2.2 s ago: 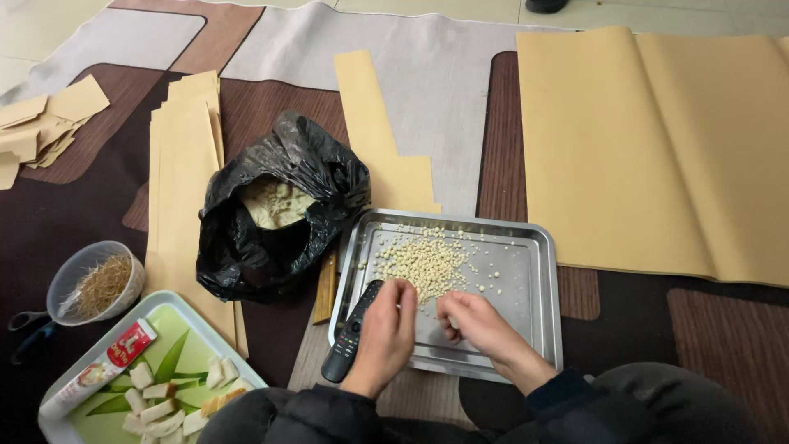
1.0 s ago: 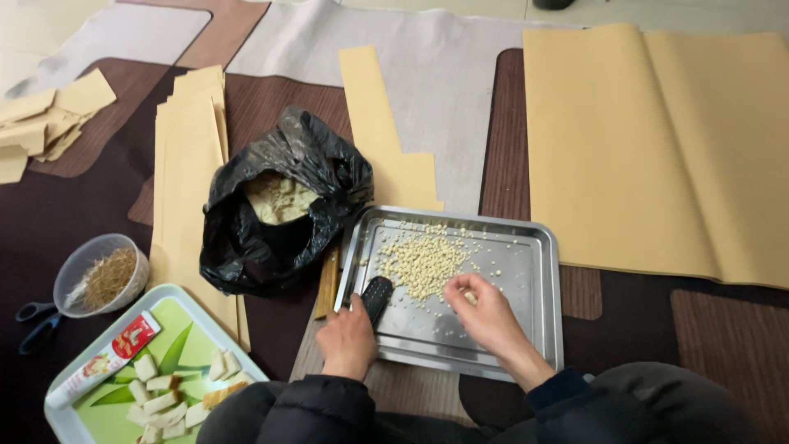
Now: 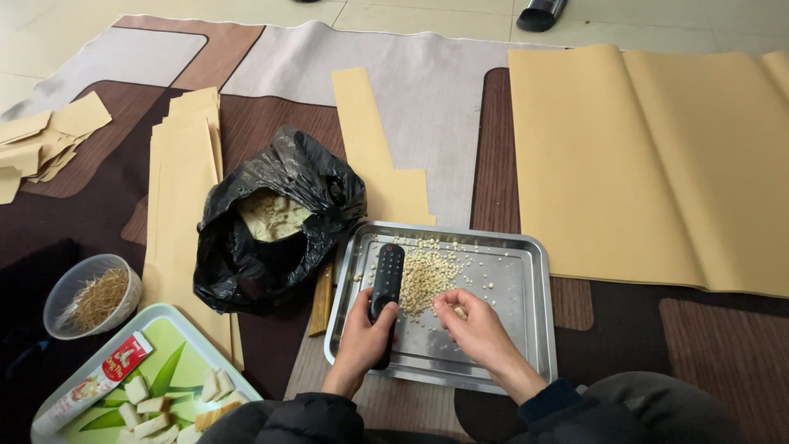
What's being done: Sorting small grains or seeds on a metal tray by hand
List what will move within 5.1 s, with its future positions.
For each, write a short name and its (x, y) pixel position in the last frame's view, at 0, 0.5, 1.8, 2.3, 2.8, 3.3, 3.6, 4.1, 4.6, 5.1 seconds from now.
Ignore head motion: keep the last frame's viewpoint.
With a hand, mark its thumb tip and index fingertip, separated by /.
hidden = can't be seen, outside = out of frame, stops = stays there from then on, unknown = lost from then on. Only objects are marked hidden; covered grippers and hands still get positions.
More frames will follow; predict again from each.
black remote control: (385, 305) (388, 307) (370, 332) (362, 328) (351, 336) (351, 336) (351, 336) (351, 336) (351, 336) (364, 326)
small lump of pale dough: (460, 312) (458, 312) (451, 306) (450, 307) (440, 322) (434, 324) (434, 329) (452, 312) (445, 312) (441, 311)
left hand: (392, 310)/(384, 294) (393, 318)/(390, 301) (375, 339)/(357, 334) (375, 335)/(351, 322) (434, 330)/(435, 325) (385, 295)/(393, 310) (424, 318)/(424, 321) (421, 314)/(414, 319) (395, 316)/(388, 294) (380, 345)/(357, 311)
right hand: (438, 305)/(433, 311) (439, 307)/(433, 307) (445, 313)/(440, 294) (446, 311)/(437, 299) (442, 317)/(432, 307) (437, 318)/(431, 331) (434, 317)/(429, 336) (444, 319)/(434, 306) stops

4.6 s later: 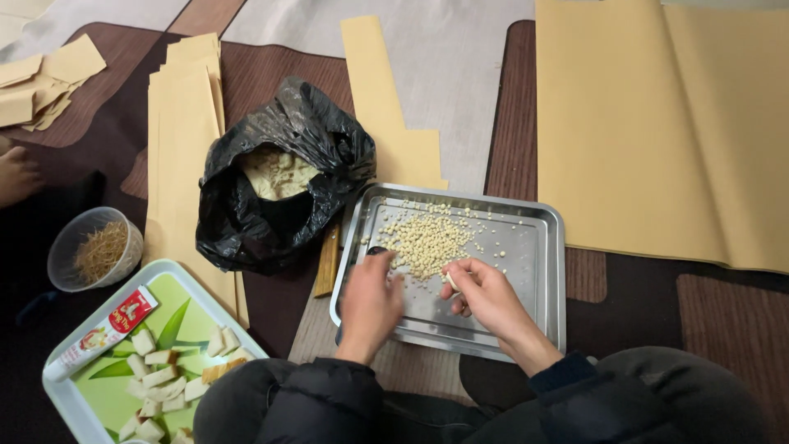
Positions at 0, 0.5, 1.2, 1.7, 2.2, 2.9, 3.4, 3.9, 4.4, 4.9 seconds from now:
black remote control: (349, 301) (368, 291) (371, 287) (374, 285) (367, 300) stops
left hand: (399, 282)/(393, 259) (382, 309)/(359, 275) (362, 295)/(362, 285) (362, 296)/(361, 281) (447, 293)/(453, 277) (388, 256)/(394, 264) (424, 271)/(411, 297) (438, 286)/(435, 288) (429, 275)/(426, 276) (436, 285)/(436, 284)
right hand: (453, 267)/(443, 271) (447, 271)/(440, 273) (450, 270)/(440, 281) (450, 269)/(440, 279) (455, 279)/(441, 269) (443, 281)/(435, 290) (456, 281)/(440, 273) (443, 282)/(434, 285) (446, 273)/(436, 285) (447, 280)/(442, 290)

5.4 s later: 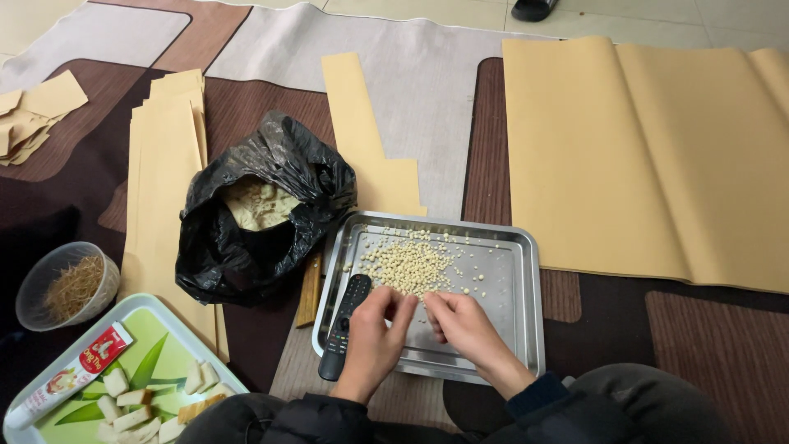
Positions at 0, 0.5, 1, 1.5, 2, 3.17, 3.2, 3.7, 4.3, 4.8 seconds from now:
small lump of pale dough: (425, 302) (449, 305) (428, 300) (437, 296) (432, 320) hidden hidden hidden (424, 304) (431, 302)
left hand: (412, 302)/(402, 315) (413, 309)/(408, 287) (421, 315)/(425, 306) (375, 287)/(376, 286) (411, 302)/(409, 312) (404, 286)/(402, 295) (402, 285)/(402, 294) (405, 284)/(398, 307) (421, 304)/(422, 301) (384, 276)/(387, 293)
right hand: (428, 296)/(435, 326) (427, 300)/(427, 304) (429, 304)/(415, 288) (442, 298)/(428, 287) (425, 294)/(410, 315) (434, 280)/(435, 291) (434, 281)/(434, 290) (447, 266)/(444, 291) (425, 294)/(416, 282) (430, 282)/(419, 293)

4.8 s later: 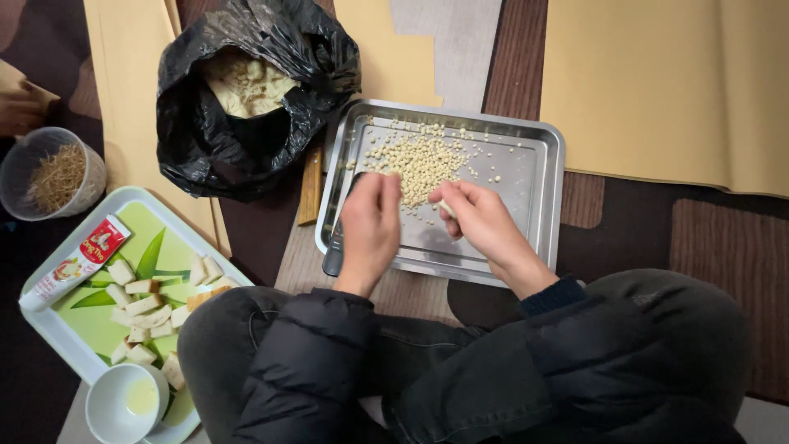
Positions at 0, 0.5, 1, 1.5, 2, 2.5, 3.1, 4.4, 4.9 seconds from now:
small lump of pale dough: (445, 208) (439, 205) (455, 223) (447, 213) (439, 202) (430, 206) (448, 231) (446, 204) (438, 203)
left hand: (394, 178)/(397, 197) (431, 198)/(432, 198) (400, 178)/(400, 202) (426, 206)/(414, 232) (436, 220)/(438, 217) (418, 206)/(416, 205) (424, 195)/(417, 212) (424, 198)/(420, 217) (433, 207)/(433, 202)
right hand: (445, 187)/(432, 200) (436, 195)/(432, 207) (440, 198)/(442, 219) (440, 196)/(450, 234) (443, 208)/(426, 196) (440, 207)/(428, 206) (439, 198)/(426, 208) (443, 195)/(444, 206) (438, 201)/(438, 212)

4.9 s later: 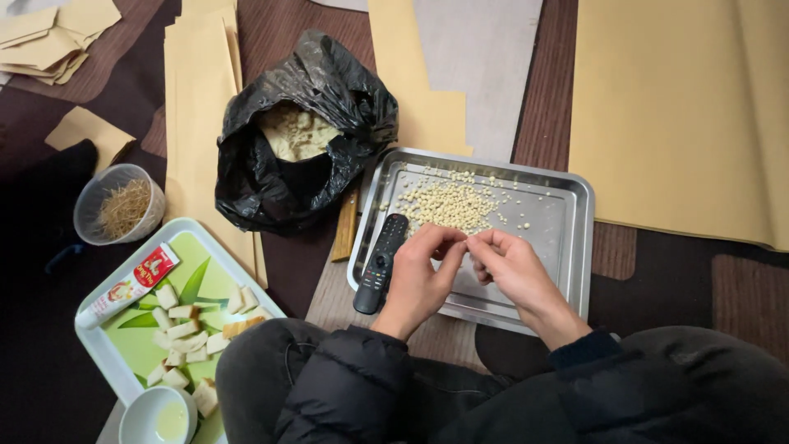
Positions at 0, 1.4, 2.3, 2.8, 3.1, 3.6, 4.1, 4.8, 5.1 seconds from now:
black remote control: (380, 263) (380, 263) (380, 263) (380, 263) (385, 253) (385, 253) (384, 246) (319, 236) (308, 247)
small lump of pale dough: (469, 243) (461, 242) (486, 252) (500, 258) (487, 267) (483, 267) stops
left hand: (465, 247)/(465, 242) (465, 251)/(466, 237) (458, 246)/(444, 262) (451, 250)/(441, 218) (396, 272)/(369, 235) (386, 270)/(379, 242) (376, 266)/(376, 247) (315, 259)/(297, 230) (325, 243)/(308, 224)
right hand: (468, 241)/(468, 252) (468, 241)/(468, 253) (465, 247)/(468, 273) (471, 249)/(489, 230) (460, 261)/(474, 241) (458, 258)/(469, 243) (456, 262)/(467, 248) (453, 260)/(459, 243) (454, 262)/(461, 241)

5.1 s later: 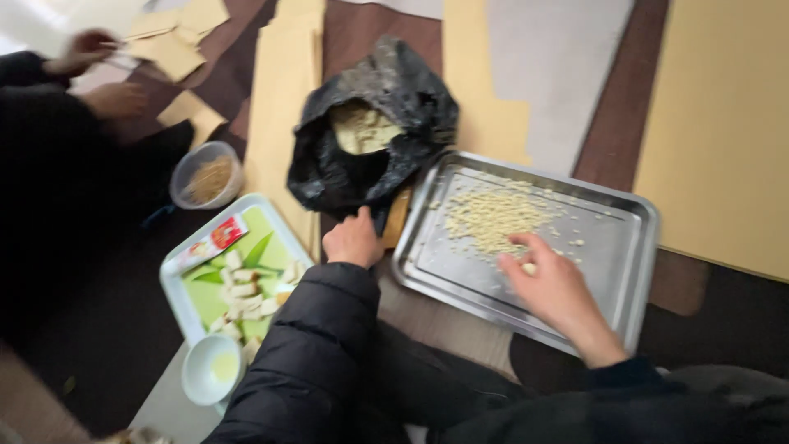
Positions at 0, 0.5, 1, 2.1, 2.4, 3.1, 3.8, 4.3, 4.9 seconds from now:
black remote control: (366, 234) (355, 247) stops
small lump of pale dough: (529, 268) (540, 262) (548, 262) (540, 260) (538, 260) (536, 259) (579, 248) (576, 244) (599, 242)
bread piece with brown crust: (244, 275) (244, 275) hidden (220, 348) (226, 353) (189, 343) (459, 248) hidden hidden
left hand: (376, 237)/(362, 219) (212, 270)/(219, 262) (261, 265)/(255, 258) (216, 351)/(217, 351) (215, 356)/(221, 350) (186, 354)/(192, 338) (444, 252)/(451, 239) (576, 375)/(562, 345) (634, 312)/(640, 285)
right hand: (499, 264)/(509, 245) (514, 260)/(520, 246) (522, 259)/(527, 248) (517, 259)/(517, 250) (515, 259)/(516, 250) (513, 259)/(514, 249) (556, 250)/(561, 234) (552, 241)/(555, 223) (575, 239)/(576, 217)

